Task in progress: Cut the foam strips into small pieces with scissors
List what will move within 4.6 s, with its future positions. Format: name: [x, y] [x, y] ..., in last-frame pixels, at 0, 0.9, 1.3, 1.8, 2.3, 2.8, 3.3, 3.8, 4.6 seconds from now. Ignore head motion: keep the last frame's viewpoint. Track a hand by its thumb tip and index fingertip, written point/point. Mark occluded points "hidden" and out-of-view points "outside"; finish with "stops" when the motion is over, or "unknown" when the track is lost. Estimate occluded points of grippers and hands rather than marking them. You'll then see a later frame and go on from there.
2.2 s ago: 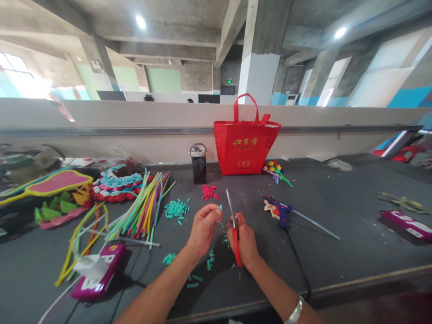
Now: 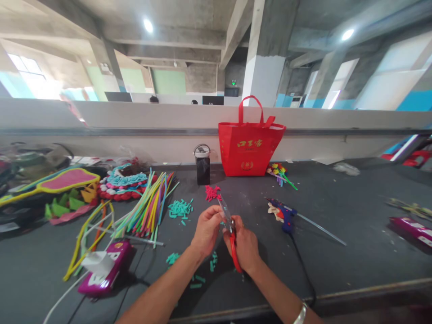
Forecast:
red-handled scissors: [231, 232] [231, 231] [236, 227] [244, 226] [244, 228] [239, 224] [235, 226] stops
left hand: [225, 214]/[224, 217] [221, 212]/[220, 213] [218, 209]/[217, 210] [189, 211]/[190, 213] [218, 205]/[213, 200] [230, 205]/[227, 202] [231, 209]/[229, 211] [232, 211]/[231, 214] [234, 212]/[232, 214]
right hand: [228, 229]/[229, 221] [229, 228]/[232, 223] [234, 224]/[235, 221] [239, 222]/[240, 221] [238, 224]/[239, 220] [233, 223]/[238, 214] [230, 227]/[233, 216] [230, 227]/[232, 219] [233, 228]/[232, 222]

